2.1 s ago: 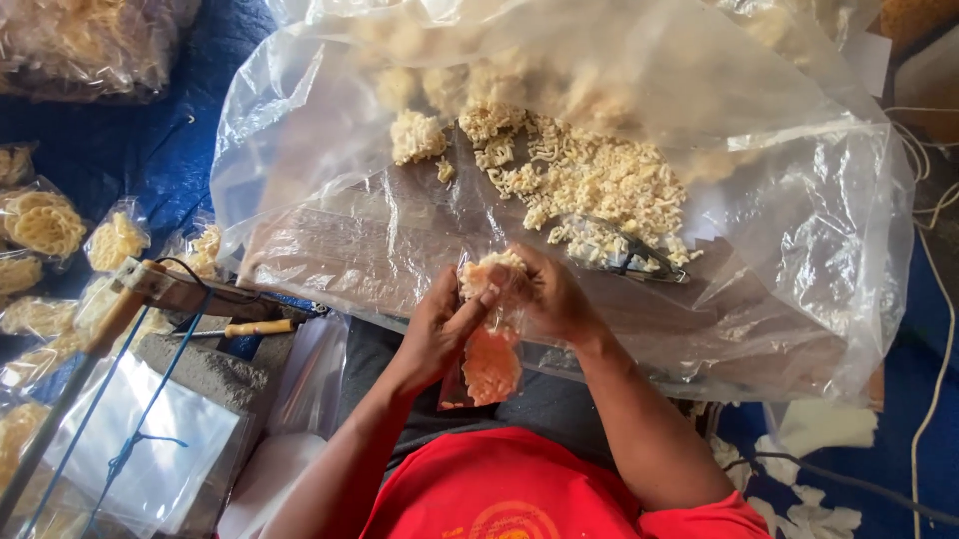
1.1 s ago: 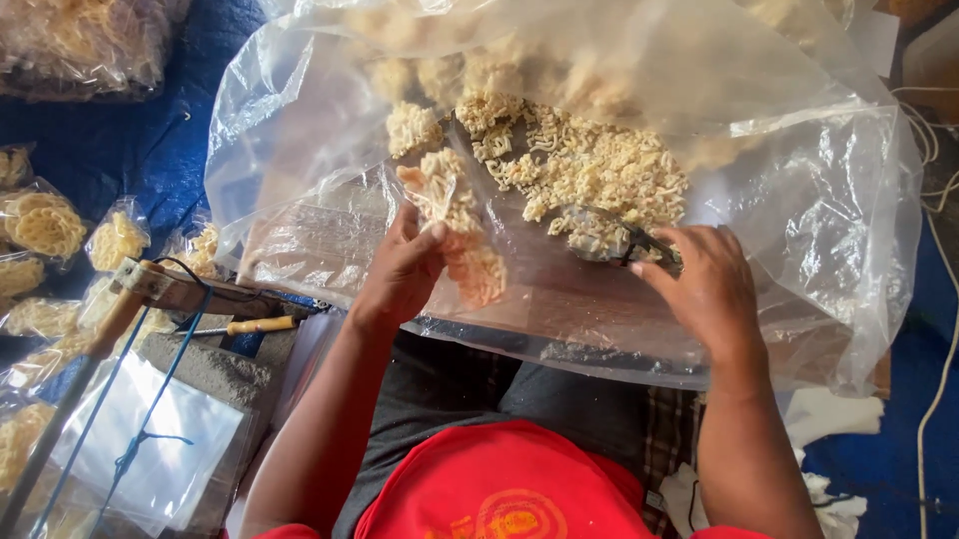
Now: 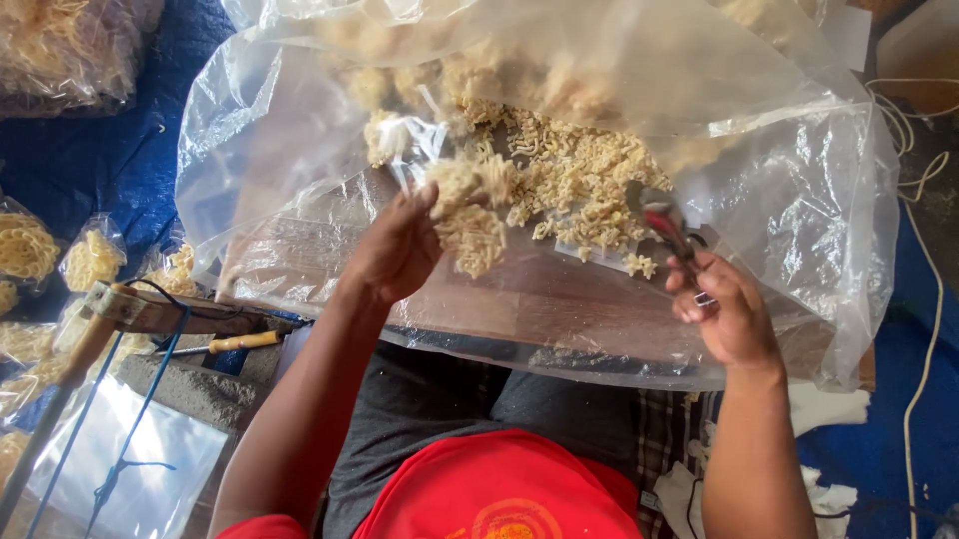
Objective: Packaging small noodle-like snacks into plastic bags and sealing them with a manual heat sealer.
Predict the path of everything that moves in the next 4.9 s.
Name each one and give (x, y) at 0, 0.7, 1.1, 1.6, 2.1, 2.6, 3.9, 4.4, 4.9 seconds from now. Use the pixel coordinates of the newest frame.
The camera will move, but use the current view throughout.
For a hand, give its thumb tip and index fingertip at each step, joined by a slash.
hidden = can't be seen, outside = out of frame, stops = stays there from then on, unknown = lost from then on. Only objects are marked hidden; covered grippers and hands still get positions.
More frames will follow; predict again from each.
small clear bag of noodle snacks: (462, 202) (394, 274) (364, 278) (345, 278) (377, 275) (410, 278) (385, 344) (301, 401) (199, 442)
metal tongs with black band: (677, 243) (695, 261) (604, 226) (576, 197) (566, 189) (585, 228) (588, 259) stops
orange-tinged noodle snack clump: hidden (479, 192) (479, 192) (479, 192) (471, 195) (439, 218) stops
left hand: (435, 190)/(443, 173) (419, 318)/(381, 236) (379, 322)/(360, 270) (366, 318)/(345, 258) (383, 322)/(367, 266) (376, 331)/(372, 263) (383, 354)/(364, 305) (243, 376)/(237, 359) (112, 447)/(121, 440)
right hand: (700, 271)/(673, 253) (715, 338)/(645, 231) (591, 261)/(602, 195) (566, 227)/(578, 173) (569, 221)/(566, 177) (610, 258)/(577, 184) (409, 309)/(417, 297) (305, 357)/(307, 346) (197, 366)/(213, 365)

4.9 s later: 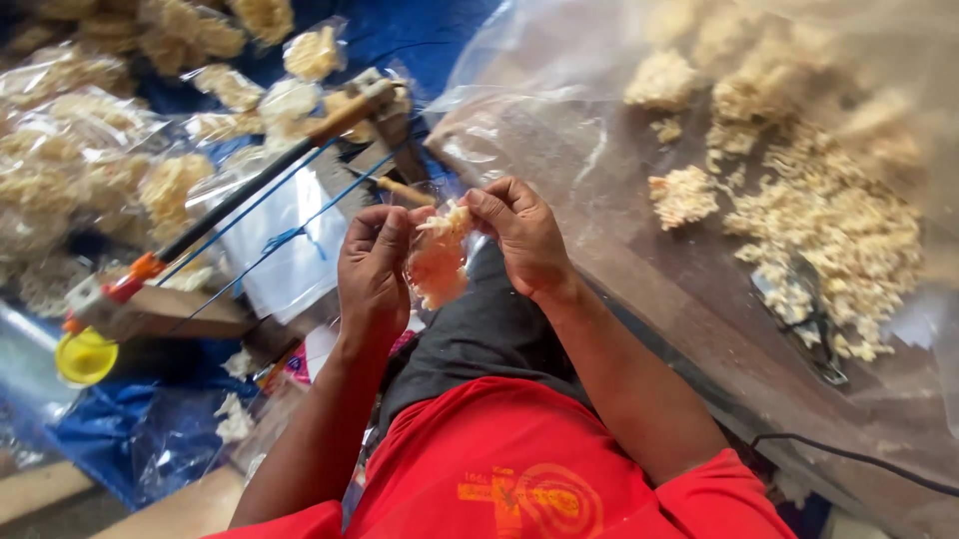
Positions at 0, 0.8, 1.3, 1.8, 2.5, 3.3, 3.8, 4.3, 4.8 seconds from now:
small clear bag of noodle snacks: (439, 255) (344, 269) (318, 253) (318, 254) (324, 258) (318, 252) (316, 252) (320, 254) (332, 249)
left hand: (391, 214)/(396, 214) (284, 263)/(279, 263) (268, 255)/(263, 239) (234, 244)/(221, 250) (235, 241)/(221, 257) (232, 237)/(216, 251) (232, 235)/(218, 250) (235, 237)/(220, 254) (259, 269)/(237, 268)
right hand: (471, 193)/(477, 201) (370, 213)/(355, 218) (344, 213)/(330, 203) (303, 173)/(334, 163) (305, 170)/(340, 163) (306, 166)/(341, 164) (306, 165)/(341, 164) (308, 166)/(343, 164) (320, 176)/(357, 167)

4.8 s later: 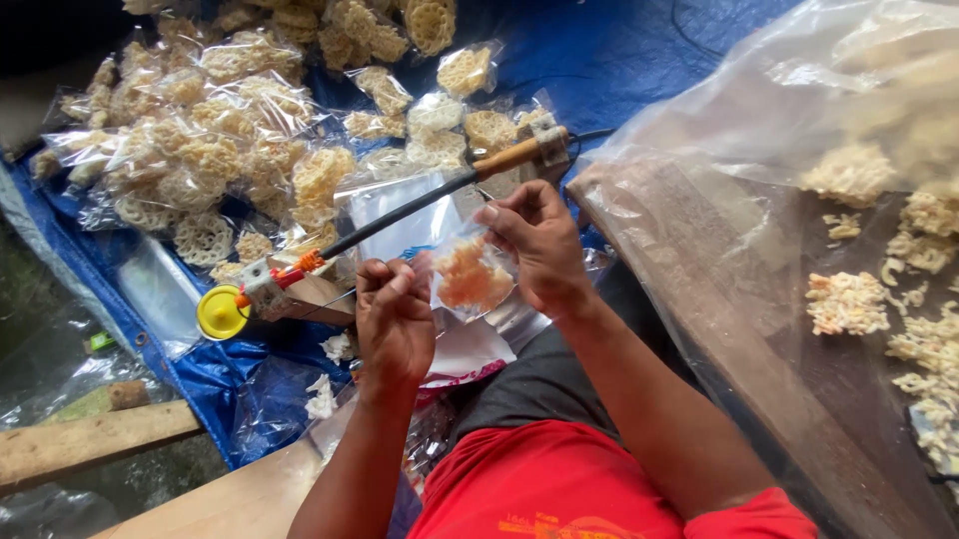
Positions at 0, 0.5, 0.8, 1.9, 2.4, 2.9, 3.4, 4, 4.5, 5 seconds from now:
small clear bag of noodle snacks: (470, 274) (598, 340) (695, 413) hidden hidden hidden hidden hidden hidden hidden
metal tongs with black band: (955, 499) (955, 499) (955, 499) (955, 499) (955, 499) (955, 499) (955, 499) (955, 499) (955, 499) outside
small clear plastic bag: hidden hidden hidden hidden hidden (669, 381) (787, 446) (723, 489) (738, 461) (698, 396)
left hand: (399, 276)/(379, 270) (590, 333)/(600, 319) (634, 362)/(655, 352) (566, 338)/(553, 339) (513, 326)/(520, 315) (647, 419)/(652, 364) (741, 441)/(750, 432) (733, 465)/(723, 444) (720, 389)/(726, 385) (714, 350)/(713, 372)
right hand: (483, 206)/(515, 203) (602, 333)/(619, 305) (736, 358)/(719, 356) outside outside outside/(802, 429) (863, 468)/(839, 457) (841, 537)/(943, 474) (894, 500)/outside outside

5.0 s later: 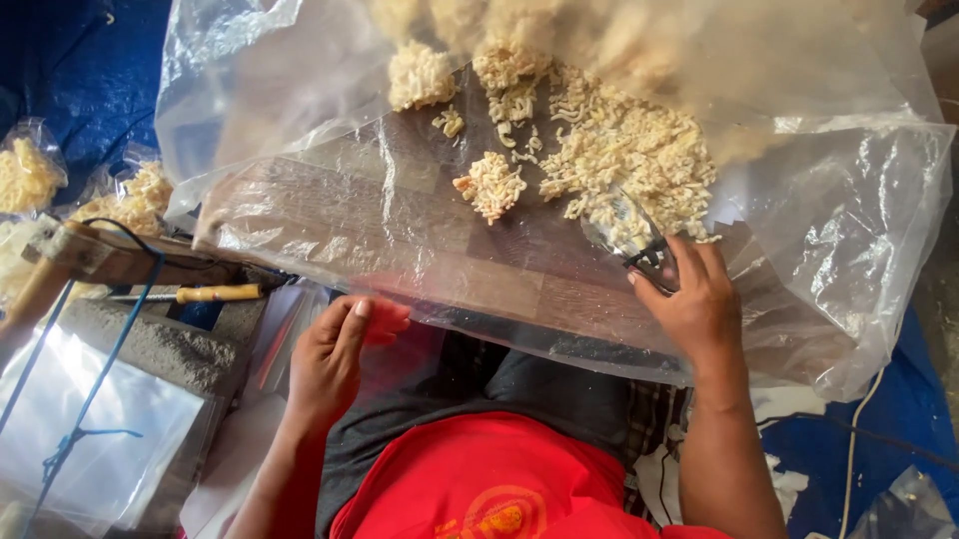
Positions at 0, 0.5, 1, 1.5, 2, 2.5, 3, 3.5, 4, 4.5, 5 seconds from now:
metal tongs with black band: (644, 252) (548, 221) (612, 221) (644, 271) (666, 263) (702, 254) (596, 325) (532, 150) (461, 94) (653, 170) (636, 227)
small clear plastic bag: (397, 337) (398, 297) (427, 249) (495, 264) (541, 267) (539, 282) (522, 324) (433, 376) (386, 345) (443, 268) (463, 263)
orange-tinged noodle snack clump: (490, 186) (490, 186) (544, 179) (554, 261) (572, 244) (543, 265) (478, 311) (432, 343) (382, 320) (448, 262) (458, 269)
round pale noodle snack clump: (421, 76) (421, 76) (421, 76) (421, 76) (421, 76) (421, 76) (421, 76) (421, 76) (399, 79) (552, 122) (524, 200)
left hand: (372, 294)/(400, 305) (388, 290)/(381, 291) (418, 254)/(402, 242) (499, 281)/(484, 266) (522, 258)/(519, 268) (521, 311)/(530, 261) (532, 339)/(530, 309) (376, 321)/(419, 297) (370, 353)/(373, 292) (442, 313)/(440, 217) (447, 319)/(445, 228)
right hand: (632, 275)/(665, 234) (560, 236)/(560, 197) (634, 261)/(624, 216) (683, 302)/(653, 251) (700, 292)/(665, 247) (742, 306)/(694, 231) (641, 346)/(602, 301) (532, 186)/(544, 130) (471, 124)/(474, 74) (670, 201)/(691, 133) (685, 259)/(674, 197)

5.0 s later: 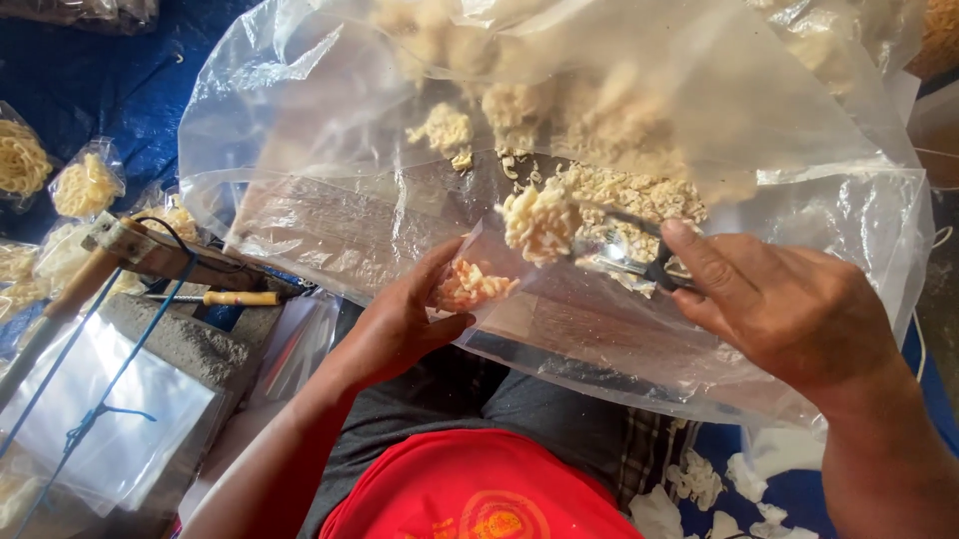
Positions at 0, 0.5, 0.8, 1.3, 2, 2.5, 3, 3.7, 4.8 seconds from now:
metal tongs with black band: (641, 252) (610, 310) (583, 313) (630, 305) (607, 218) (497, 141) (577, 178) (637, 243) (659, 267)
small clear plastic bag: (479, 277) (516, 302) (514, 301) (502, 306) (438, 369) (423, 390) (408, 342) (443, 290) (496, 277)
round pale noodle snack clump: (539, 222) (513, 296) (497, 292) (495, 297) (433, 355) hidden hidden hidden hidden
left hand: (461, 329)/(464, 244) (492, 351)/(503, 275) (494, 318)/(511, 273) (499, 314)/(511, 273) (416, 316)/(419, 303) (391, 406)/(421, 355) (419, 396)/(407, 323) (479, 347)/(449, 277) (483, 320)/(483, 251)
right hand: (686, 283)/(676, 224) (670, 328)/(637, 283) (683, 295)/(608, 292) (691, 326)/(658, 274) (621, 247)/(617, 194) (501, 158)/(519, 125) (598, 195)/(598, 170) (647, 265)/(655, 223) (699, 304)/(675, 243)

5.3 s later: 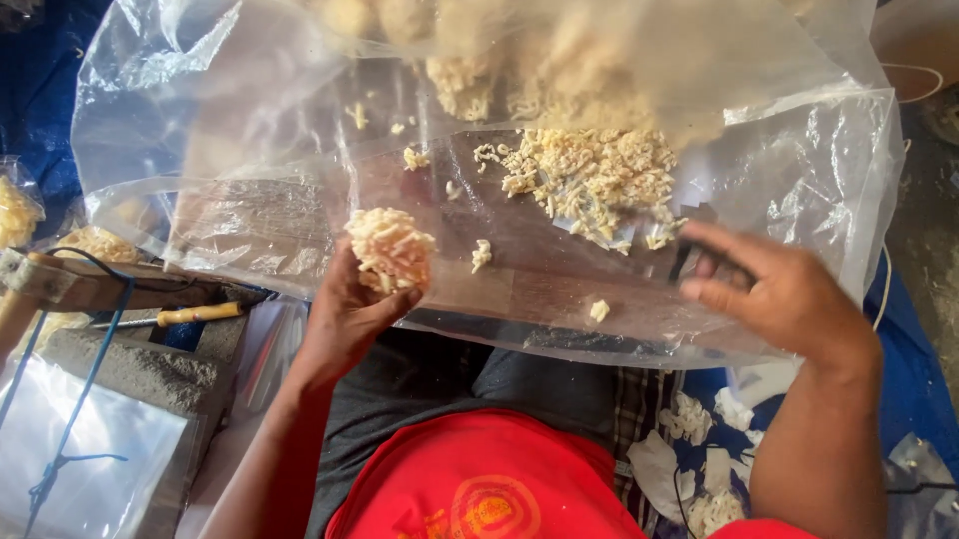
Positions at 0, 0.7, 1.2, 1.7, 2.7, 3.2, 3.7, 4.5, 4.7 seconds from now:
metal tongs with black band: (692, 258) (672, 208) (676, 210) (679, 230) (700, 189) (577, 203) (594, 190) (565, 265) (543, 273)
small clear plastic bag: (390, 250) (403, 263) (473, 260) (480, 260) (401, 241) (375, 252) (429, 243) (370, 257) (375, 264)
left hand: (415, 295)/(396, 232) (437, 306)/(404, 252) (469, 307)/(455, 235) (459, 311)/(460, 236) (427, 309)/(414, 247) (403, 303)/(366, 236) (425, 306)/(412, 229) (385, 321)/(348, 241) (400, 323)/(354, 240)
right hand: (697, 296)/(686, 229) (659, 225)/(681, 203) (679, 237)/(688, 218) (685, 258)/(697, 223) (712, 246)/(712, 162) (576, 234)/(582, 191) (620, 217)/(609, 181) (582, 286)/(571, 235) (554, 297)/(552, 248)

